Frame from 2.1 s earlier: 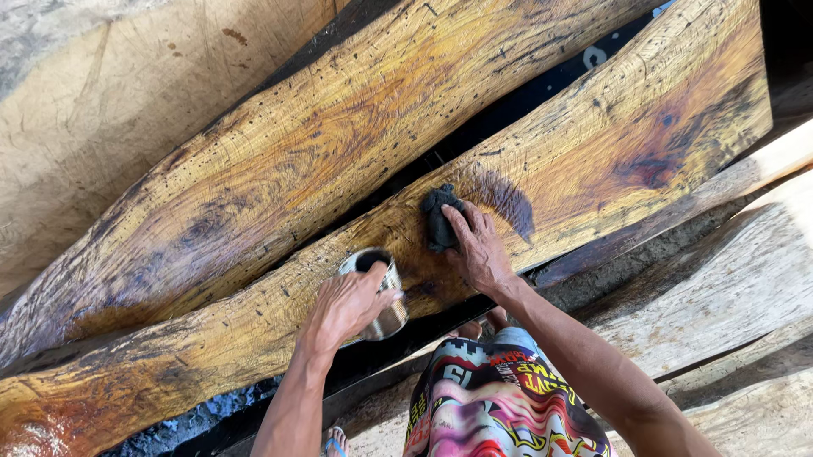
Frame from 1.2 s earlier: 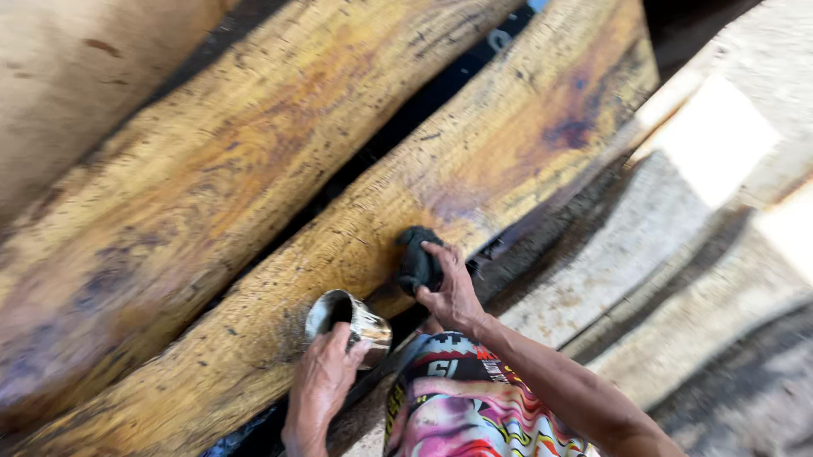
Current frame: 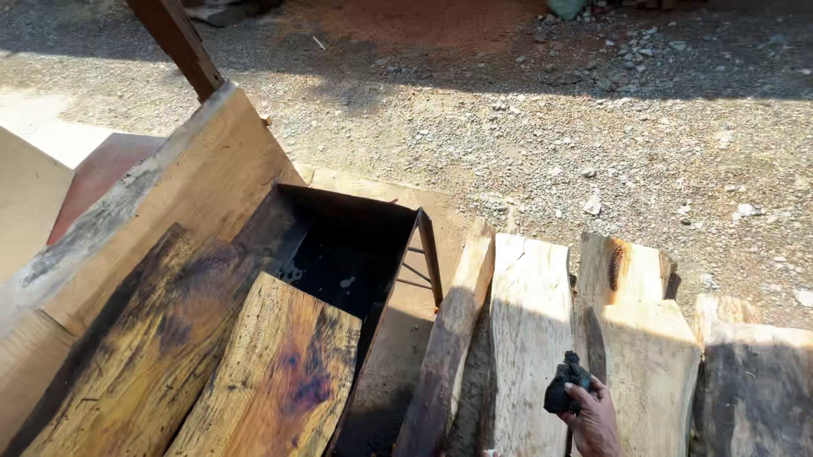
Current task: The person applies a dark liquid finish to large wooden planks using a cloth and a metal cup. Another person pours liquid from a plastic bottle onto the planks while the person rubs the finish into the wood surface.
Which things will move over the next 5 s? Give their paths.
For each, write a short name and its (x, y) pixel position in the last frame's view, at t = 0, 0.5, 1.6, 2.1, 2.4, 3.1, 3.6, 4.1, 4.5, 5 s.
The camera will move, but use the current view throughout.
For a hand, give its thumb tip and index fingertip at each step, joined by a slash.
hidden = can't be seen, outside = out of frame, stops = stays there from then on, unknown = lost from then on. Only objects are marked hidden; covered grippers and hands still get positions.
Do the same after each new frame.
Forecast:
dark scrubbing cloth: (567, 385) (507, 352) (307, 327) (257, 340) (258, 339) (258, 339) (273, 348) (266, 393) (257, 420) (238, 415)
metal tin cup: hidden hidden outside (317, 436) (314, 428) (311, 372) (388, 264) (430, 242) (416, 239) (391, 244)
right hand: (569, 385)/(584, 374) (513, 352)/(517, 339) (336, 341)/(317, 305) (332, 349)/(296, 316) (343, 342)/(328, 325) (348, 383)/(329, 373) (409, 273)/(405, 260) (446, 247)/(445, 240) (434, 241)/(434, 233) (406, 242)/(405, 234)

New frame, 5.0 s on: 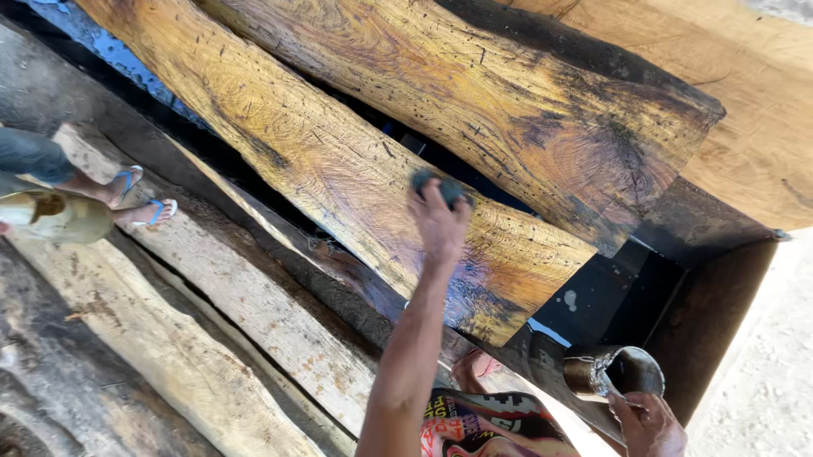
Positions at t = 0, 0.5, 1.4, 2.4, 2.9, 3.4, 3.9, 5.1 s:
dark scrubbing cloth: (440, 192) (417, 184) (437, 292) (573, 253) (518, 292) (468, 304) (458, 243) (516, 243)
metal tin cup: (615, 374) (617, 380) (623, 392) (619, 398) (615, 412) (611, 391) (596, 378) (552, 330)
left hand: (461, 201)/(438, 180) (441, 199)/(397, 157) (447, 292)/(419, 273) (577, 277)/(579, 242) (513, 328)/(522, 297) (453, 325)/(467, 304) (457, 260)/(453, 225) (531, 370)/(540, 325)
right hand: (612, 400)/(626, 401) (614, 406)/(627, 409) (620, 414)/(632, 416) (618, 423)/(624, 426) (613, 434)/(618, 436) (607, 414)/(613, 416) (592, 400)/(600, 401) (553, 368)/(557, 355)

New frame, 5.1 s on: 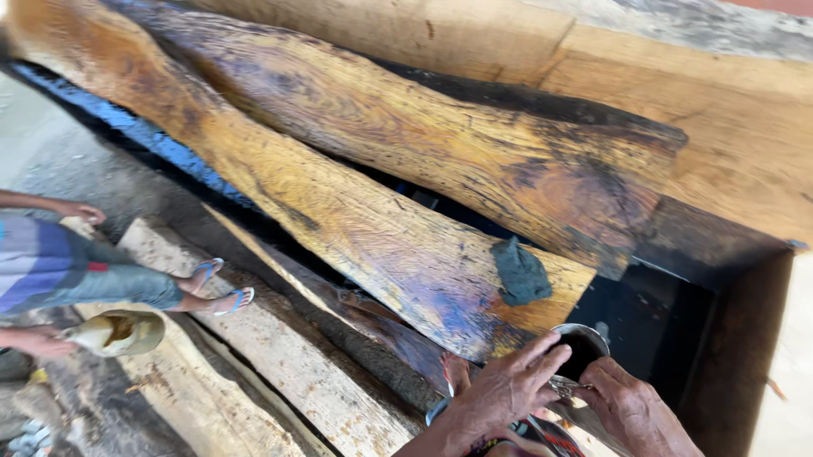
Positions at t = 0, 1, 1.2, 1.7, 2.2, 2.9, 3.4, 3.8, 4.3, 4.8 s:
dark scrubbing cloth: (520, 272) (520, 272) (520, 269) (537, 278) (531, 185) (557, 194) (576, 200) (581, 232) (567, 230) (568, 230)
metal tin cup: (572, 355) (439, 345) (436, 339) (464, 334) (486, 231) (488, 205) (523, 204) (496, 222) (456, 238) (439, 264)
left hand: (556, 397)/(557, 350) (451, 379)/(442, 369) (445, 374)/(437, 361) (460, 370)/(455, 355) (473, 257)/(471, 252) (519, 222)/(512, 214) (501, 215)/(496, 216) (485, 248)/(478, 234) (458, 270)/(449, 256) (449, 288)/(439, 277)
right hand: (580, 396)/(582, 382) (481, 345)/(483, 310) (511, 303)/(537, 259) (538, 308)/(564, 271) (547, 213)/(539, 177) (543, 215)/(542, 194) (575, 232)/(594, 199) (593, 263)/(593, 235) (586, 259)/(568, 223) (583, 258)/(572, 224)

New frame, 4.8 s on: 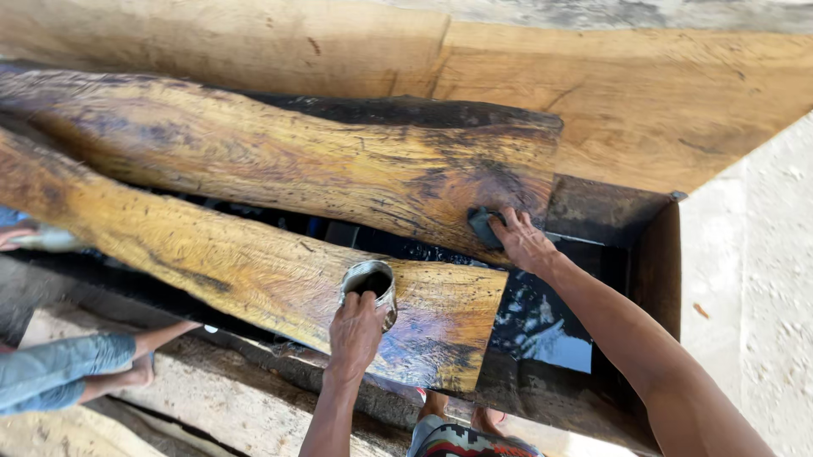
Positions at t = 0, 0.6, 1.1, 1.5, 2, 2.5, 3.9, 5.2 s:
dark scrubbing cloth: (485, 227) (518, 162) (516, 157) (442, 149) (419, 201) (389, 210) (416, 181) (576, 342)
metal tin cup: (370, 291) (382, 299) (392, 298) (403, 305) (408, 313) (414, 313) (417, 305) (354, 333)
left hand: (385, 314)/(373, 304) (400, 325)/(387, 318) (413, 323)/(400, 317) (419, 329)/(410, 329) (422, 337)/(413, 337) (424, 338)/(418, 336) (432, 328)/(424, 328) (372, 333)/(365, 314)
right hand: (507, 248)/(490, 218) (523, 181)/(513, 143) (522, 173)/(521, 143) (455, 164)/(440, 132) (446, 211)/(424, 192) (415, 219)/(392, 209) (436, 186)/(416, 174) (569, 339)/(594, 325)

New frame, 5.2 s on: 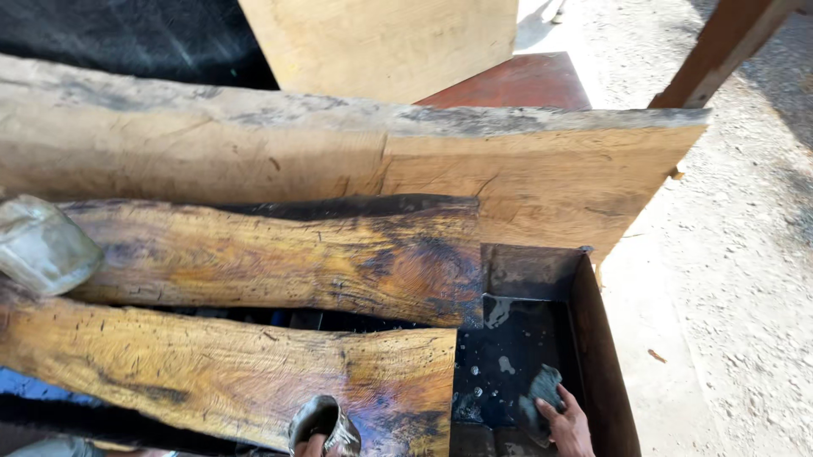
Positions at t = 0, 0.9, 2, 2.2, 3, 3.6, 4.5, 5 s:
dark scrubbing cloth: (542, 399) (496, 391) outside outside outside outside outside outside
metal tin cup: (324, 428) (401, 340) (386, 271) (405, 291) (482, 421) (513, 442) (520, 400) (504, 388)
left hand: (343, 425)/(334, 405) (399, 361)/(389, 358) (415, 261)/(407, 258) (425, 285)/(404, 287) (494, 453)/(482, 450) outside (519, 386)/(517, 390) (500, 372)/(497, 379)
right hand: (536, 397)/(557, 380) (493, 403)/(517, 380) outside outside/(563, 449) outside/(602, 451) outside outside outside

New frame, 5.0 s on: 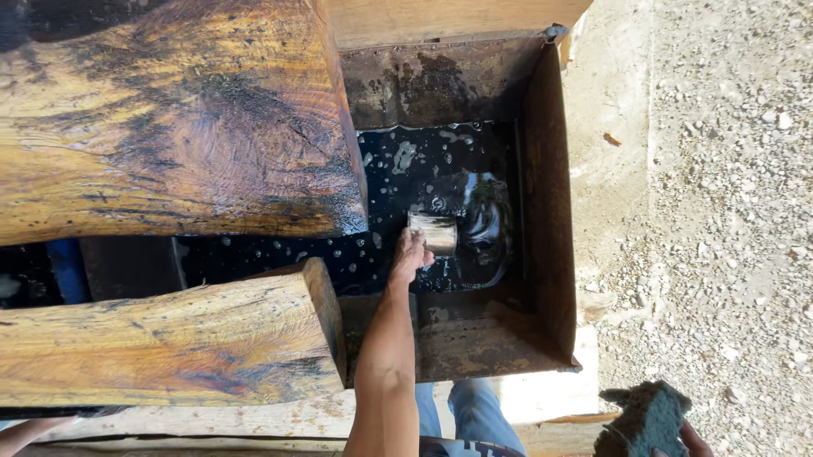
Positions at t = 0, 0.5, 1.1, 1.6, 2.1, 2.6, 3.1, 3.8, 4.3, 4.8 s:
dark scrubbing cloth: (645, 421) (600, 364) (569, 332) (553, 343) (542, 319) (493, 298) (440, 308) (500, 304) (492, 280) (365, 243)
metal tin cup: (432, 235) (431, 219) (317, 143) (253, 125) (233, 148) (212, 192) (211, 360) (295, 187) (299, 343) (312, 324)
left hand: (426, 220)/(424, 224) (442, 242)/(436, 233) (331, 168)/(320, 163) (257, 108)/(248, 108) (264, 159)/(263, 157) (236, 214)/(229, 214) (206, 281)/(209, 297) (314, 214)/(300, 217) (334, 363)/(324, 368) (348, 342)/(334, 340)
right hand: (639, 429)/(663, 400) (608, 378)/(624, 344) (576, 339)/(595, 307) (559, 350)/(577, 319) (546, 327)/(562, 291) (496, 309)/(505, 266) (440, 321)/(444, 267) (500, 315)/(505, 269) (486, 291)/(489, 242) (377, 258)/(356, 202)

